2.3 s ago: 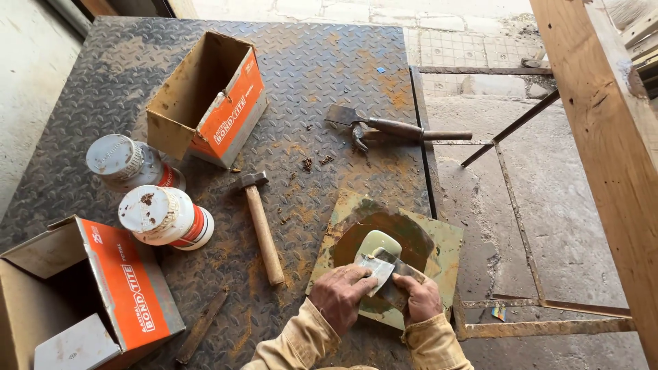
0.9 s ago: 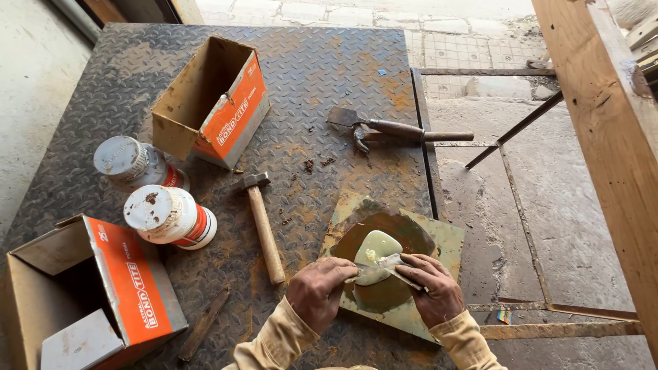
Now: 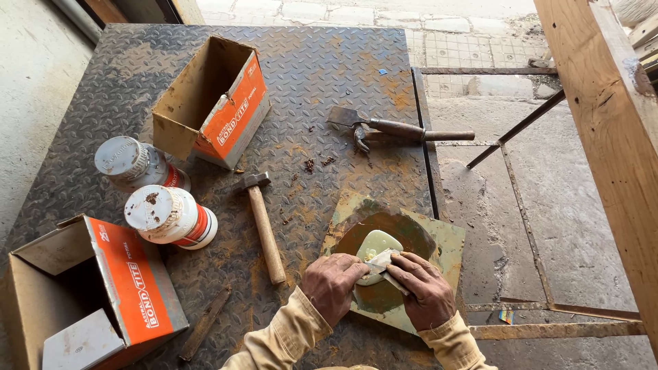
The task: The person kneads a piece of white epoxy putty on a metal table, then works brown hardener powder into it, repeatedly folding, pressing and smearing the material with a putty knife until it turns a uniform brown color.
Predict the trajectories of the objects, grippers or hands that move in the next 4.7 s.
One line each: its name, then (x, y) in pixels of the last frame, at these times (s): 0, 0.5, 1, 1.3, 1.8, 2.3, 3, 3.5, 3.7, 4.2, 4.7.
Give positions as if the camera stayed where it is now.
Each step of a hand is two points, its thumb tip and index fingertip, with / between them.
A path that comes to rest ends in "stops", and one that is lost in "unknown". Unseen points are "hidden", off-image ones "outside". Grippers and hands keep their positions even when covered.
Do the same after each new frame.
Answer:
shiny metal scraper blade: (372, 270) (369, 274) (370, 275) (368, 262) (374, 278) (361, 276) (372, 291) (366, 278) (364, 272) stops
dark metal scraper blade: (391, 275) (388, 283) (387, 292) (411, 282) (397, 278) (404, 270) (389, 262) (389, 263) (392, 265) (392, 283) (396, 278)
left hand: (354, 276)/(366, 265) (357, 275)/(367, 265) (361, 273)/(371, 263) (355, 269)/(365, 260) (361, 280)/(372, 273) (347, 287)/(354, 274) (364, 305)/(373, 290) (361, 295)/(370, 279) (357, 289)/(367, 273) (350, 275)/(360, 261) (349, 284)/(365, 272)
right hand: (400, 281)/(388, 264) (395, 287)/(386, 272) (398, 299)/(387, 281) (418, 294)/(413, 276) (409, 286)/(399, 273) (416, 271)/(410, 267) (404, 267)/(400, 266) (398, 268)/(396, 266) (398, 271)/(394, 268) (401, 287)/(397, 281) (407, 292)/(398, 274)

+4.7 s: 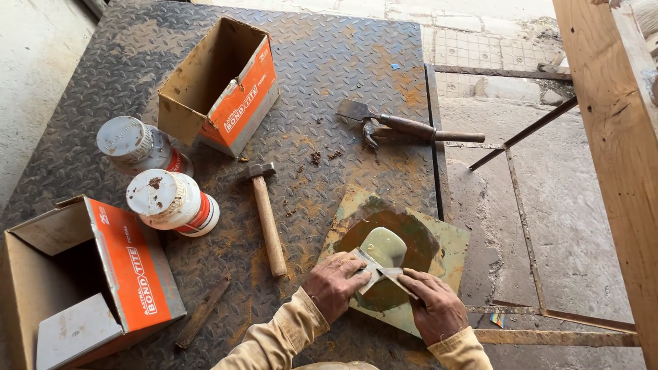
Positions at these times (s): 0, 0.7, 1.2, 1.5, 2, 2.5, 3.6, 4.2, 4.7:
shiny metal scraper blade: (365, 270) (374, 288) (313, 267) (322, 261) (319, 255) (317, 255) (326, 251) (331, 248) (332, 247)
dark metal scraper blade: (398, 280) (402, 270) (437, 290) (420, 235) (376, 215) (380, 223) (424, 237) (437, 270) (391, 294)
left hand: (350, 284)/(368, 272) (358, 297)/(368, 290) (316, 273)/(318, 259) (317, 272)/(317, 259) (311, 268)/(311, 256) (315, 265)/(314, 251) (318, 265)/(317, 251) (322, 260)/(320, 248) (325, 259)/(324, 246)
right hand: (408, 293)/(400, 275) (410, 281)/(405, 273) (440, 281)/(443, 276) (421, 237)/(418, 228) (392, 216)/(375, 210) (402, 224)/(381, 222) (441, 238)/(423, 235) (444, 274)/(434, 270) (402, 301)/(393, 290)

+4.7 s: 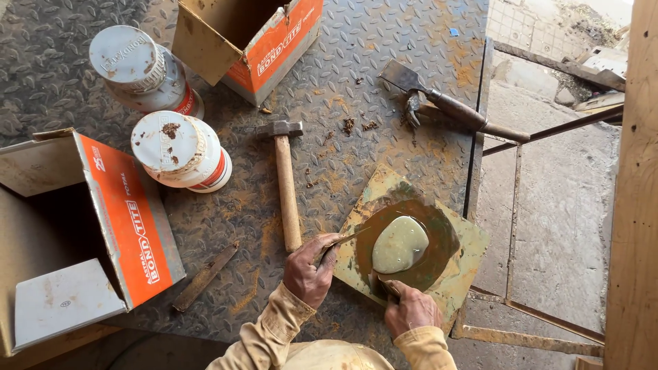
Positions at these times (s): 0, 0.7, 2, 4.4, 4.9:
shiny metal scraper blade: (347, 238) (336, 236) (380, 274) (342, 231) (330, 235)
dark metal scraper blade: (387, 287) (371, 278) (410, 274) hidden hidden
left hand: (336, 249)/(337, 235) (328, 246)/(330, 233) (365, 298)/(386, 287) (337, 243)/(309, 207) (160, 180)/(159, 172)
right hand: (397, 297)/(389, 283) (388, 297)/(373, 273) (411, 276)/(405, 270) unknown

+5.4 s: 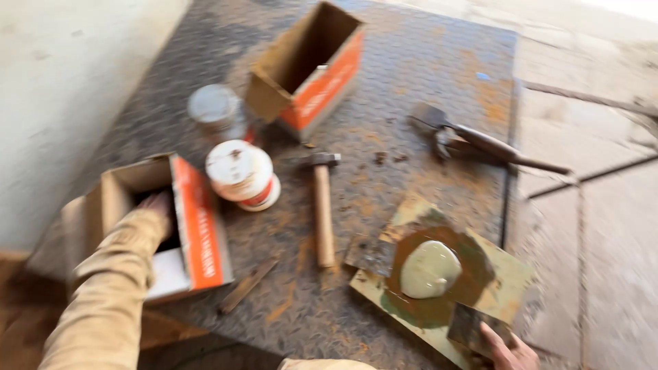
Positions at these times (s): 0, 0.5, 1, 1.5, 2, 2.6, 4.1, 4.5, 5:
dark metal scraper blade: (476, 329) (475, 322) (474, 318) (479, 322) (474, 318) (468, 315) (471, 316) (475, 291) (433, 269)
left hand: (167, 181)/(164, 171) (129, 175)/(124, 167) (210, 182)/(201, 174) unknown
right hand: (487, 329)/(485, 324) (484, 319)/(484, 324) (483, 315)/(484, 314) (488, 317)/(485, 318) (483, 314)/(482, 316) (478, 312)/(477, 312) (480, 313)/(479, 316) (479, 297)/(481, 285) (443, 279)/(433, 265)

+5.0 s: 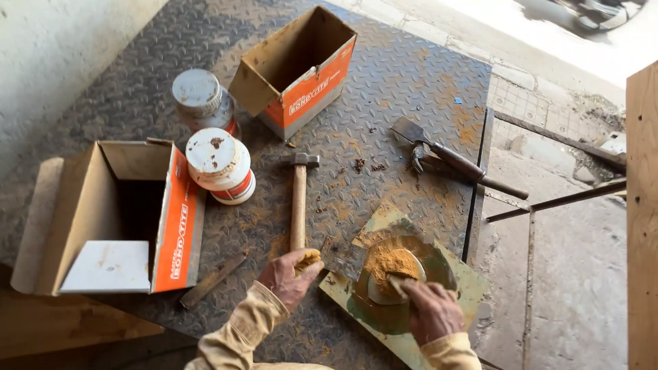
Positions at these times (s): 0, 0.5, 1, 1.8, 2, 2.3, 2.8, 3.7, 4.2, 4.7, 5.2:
dark metal scraper blade: (401, 285) (400, 270) (397, 287) (405, 277) (400, 284) (396, 273) (382, 295) (406, 291) (394, 281) (394, 289) (383, 303)
left hand: (320, 265)/(318, 256) (322, 265)/(320, 259) (321, 263)/(320, 257) (323, 265)/(322, 258) (322, 263)/(322, 258) (321, 264)/(320, 257) (325, 266)/(324, 259) (327, 269)/(327, 264) (328, 269)/(328, 264) (330, 271)/(330, 267) (333, 274)/(333, 269)
right hand: (410, 296)/(401, 281) (415, 277)/(405, 267) (408, 289)/(398, 281) (414, 287)/(409, 276) (400, 296)/(399, 283) (406, 285)/(398, 273) (388, 297)/(382, 286) (409, 293)/(408, 283) (387, 303)/(393, 284) (393, 288)/(391, 283) (395, 314)/(385, 299)

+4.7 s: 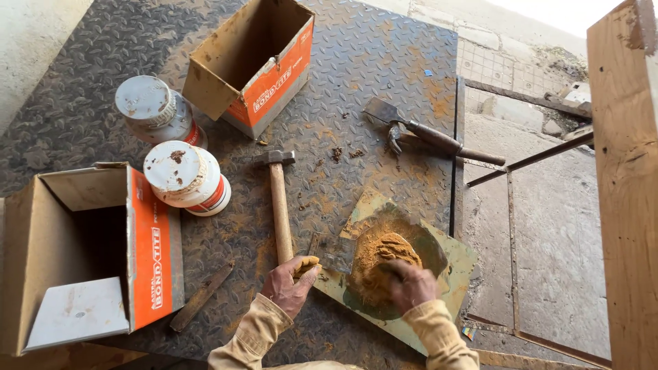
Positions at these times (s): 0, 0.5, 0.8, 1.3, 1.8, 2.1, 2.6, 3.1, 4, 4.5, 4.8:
dark metal scraper blade: (385, 274) (375, 289) (379, 268) (371, 278) (380, 277) (387, 250) (377, 273) (383, 272) (423, 265) (407, 269) (399, 259)
right hand: (383, 273)/(381, 268) (387, 299)/(377, 286) (382, 284)/(382, 268) (384, 287)/(371, 272) (393, 281)/(383, 272) (403, 265)/(384, 252) (385, 278)/(379, 268) (402, 282)/(390, 271) (426, 273)/(425, 277) (408, 262)/(405, 263) (406, 263)/(398, 252)

